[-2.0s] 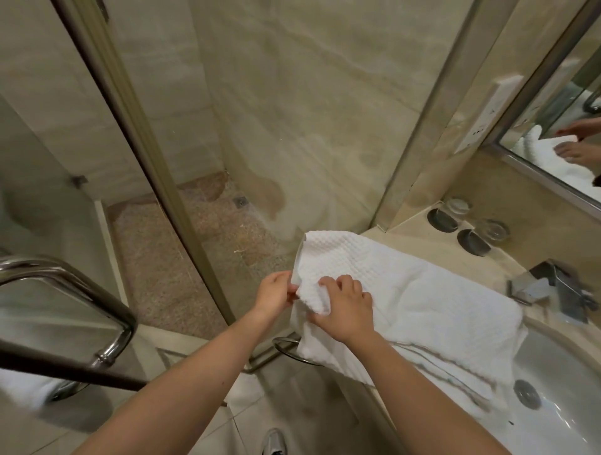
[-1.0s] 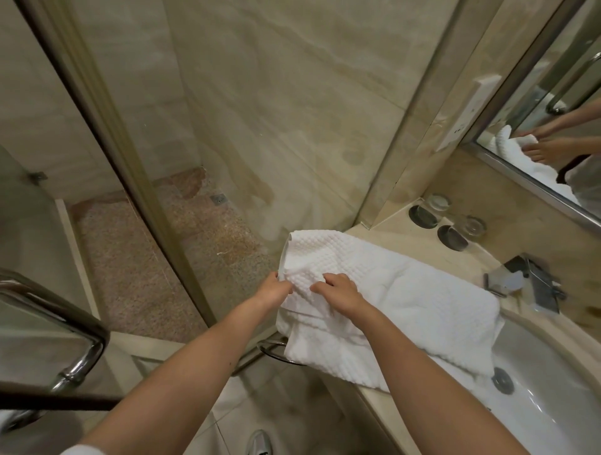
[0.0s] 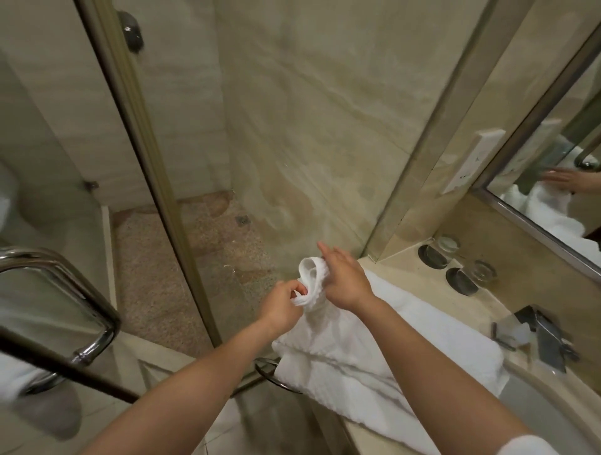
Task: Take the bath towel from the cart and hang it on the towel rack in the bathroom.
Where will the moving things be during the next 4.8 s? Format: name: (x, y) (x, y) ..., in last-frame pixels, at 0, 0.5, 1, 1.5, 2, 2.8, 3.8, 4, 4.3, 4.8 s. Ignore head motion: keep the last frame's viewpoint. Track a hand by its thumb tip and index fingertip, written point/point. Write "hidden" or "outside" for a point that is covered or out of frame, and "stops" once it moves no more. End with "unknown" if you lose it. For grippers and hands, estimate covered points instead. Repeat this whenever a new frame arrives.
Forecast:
white textured towel: (408, 324) (423, 330) (418, 356) outside outside hidden outside outside outside outside
left hand: (296, 308)/(308, 299) (301, 318)/(302, 300) (363, 263)/(351, 258) (376, 354)/(382, 382) unknown
right hand: (328, 281)/(321, 241) (333, 276)/(341, 281) (442, 257)/(445, 264) outside unknown

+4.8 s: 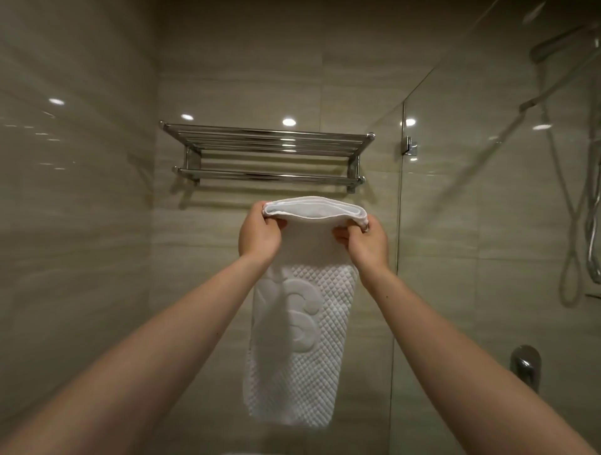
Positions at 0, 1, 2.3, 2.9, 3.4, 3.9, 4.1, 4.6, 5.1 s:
white textured towel: (302, 314) (320, 223) (324, 222) (320, 227) (321, 238) (322, 231) (317, 233) (273, 227) (224, 219)
left hand: (268, 220)/(278, 207) (304, 161)/(307, 147) (311, 169)/(311, 175) (307, 158)/(302, 170) (305, 183)/(297, 168) (310, 193)/(301, 192) (300, 183)/(292, 181) (253, 172)/(249, 172) (201, 165)/(198, 163)
right hand: (351, 227)/(342, 217) (345, 164)/(341, 153) (324, 170)/(325, 181) (335, 160)/(335, 167) (336, 186)/(338, 172) (337, 195)/(340, 174) (338, 191)/(335, 175) (298, 181)/(292, 167) (245, 170)/(239, 158)

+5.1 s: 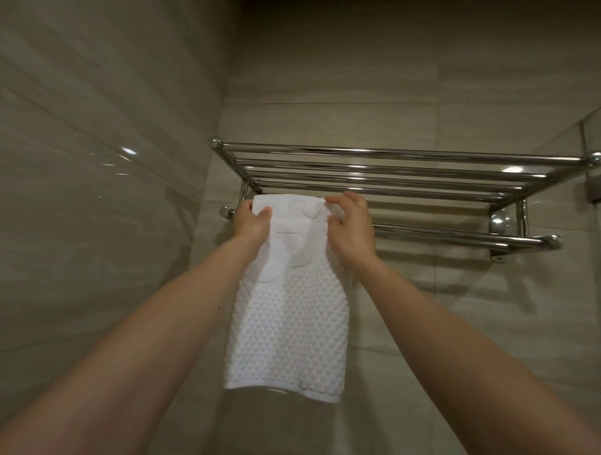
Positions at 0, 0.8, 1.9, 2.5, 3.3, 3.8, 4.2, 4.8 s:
white textured towel: (291, 296) (274, 291) (269, 288) (266, 287) (273, 292) (258, 286) stops
left hand: (265, 206)/(260, 204) (255, 214)/(270, 197) (282, 204)/(263, 201) (284, 220)/(279, 197) (282, 236)/(277, 209) (298, 258)/(298, 250) (355, 360)/(363, 344) unknown
right hand: (335, 216)/(326, 197) (306, 208)/(308, 204) (303, 233)/(330, 211) (295, 258)/(302, 237) (313, 257)/(315, 248) (348, 269)/(354, 257) (446, 376)/(450, 346) unknown

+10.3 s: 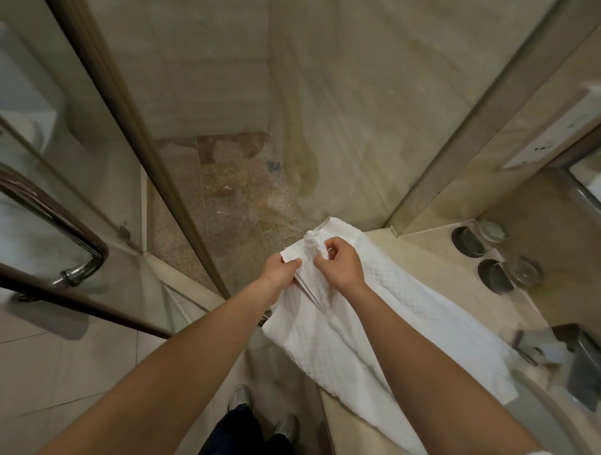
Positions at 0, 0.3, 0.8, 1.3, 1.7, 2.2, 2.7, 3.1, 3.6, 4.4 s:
white textured towel: (362, 333) (364, 330) (398, 357) (371, 435) outside hidden hidden hidden hidden outside
left hand: (299, 262)/(301, 258) (307, 249)/(314, 249) (346, 246)/(356, 254) (256, 258)/(297, 290) outside unknown
right hand: (316, 258)/(323, 256) (315, 262)/(310, 258) (376, 229)/(349, 211) (301, 223)/(286, 273) outside unknown

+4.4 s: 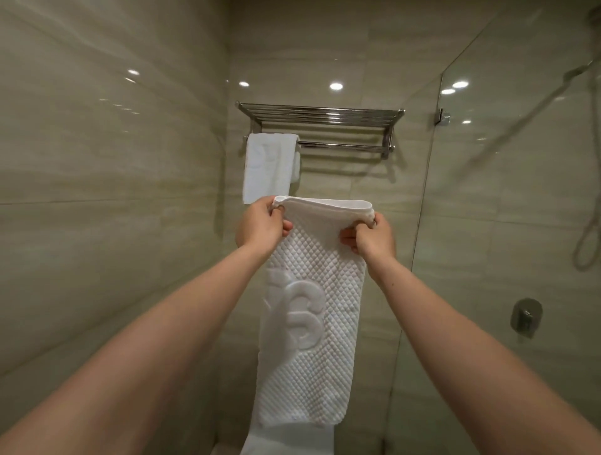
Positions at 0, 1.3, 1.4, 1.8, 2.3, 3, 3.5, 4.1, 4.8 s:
white textured towel: (310, 311) (325, 184) (326, 183) (325, 183) (328, 190) (332, 186) (329, 187) (326, 192) (327, 187)
left hand: (278, 205)/(290, 207) (310, 126)/(313, 115) (313, 131)/(313, 116) (322, 134)/(315, 120) (322, 130)/(317, 130) (325, 132)/(323, 138) (324, 128)/(321, 132) (320, 137)/(315, 133) (312, 141)/(303, 137)
right hand: (363, 233)/(352, 220) (348, 136)/(352, 120) (346, 135)/(350, 120) (344, 139)/(347, 122) (341, 132)/(343, 127) (337, 138)/(337, 147) (338, 132)/(342, 138) (341, 144)/(349, 135) (350, 149)/(351, 131)

